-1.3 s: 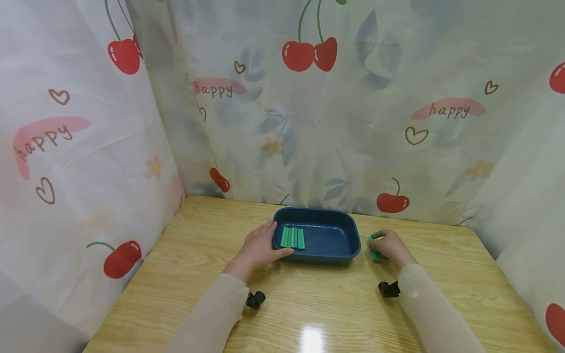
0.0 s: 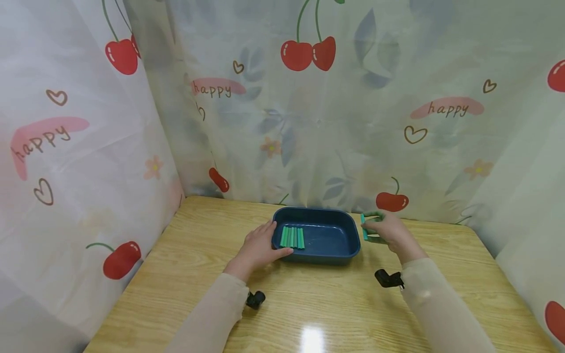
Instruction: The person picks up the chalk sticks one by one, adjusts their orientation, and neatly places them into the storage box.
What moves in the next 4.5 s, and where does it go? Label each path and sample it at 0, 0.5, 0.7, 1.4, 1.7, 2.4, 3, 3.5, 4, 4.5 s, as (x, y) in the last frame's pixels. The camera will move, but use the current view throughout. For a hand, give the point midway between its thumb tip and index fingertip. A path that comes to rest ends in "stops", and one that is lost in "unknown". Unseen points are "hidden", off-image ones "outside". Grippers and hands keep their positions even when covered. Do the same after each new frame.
green chalk stick: (364, 227) (349, 221) (343, 219) (324, 221) (318, 226) (311, 234) (310, 237) (305, 238) stops
right hand: (359, 216) (345, 211) (340, 209) (321, 214) (316, 218) (309, 227) (308, 230) (308, 229) (315, 226) unknown

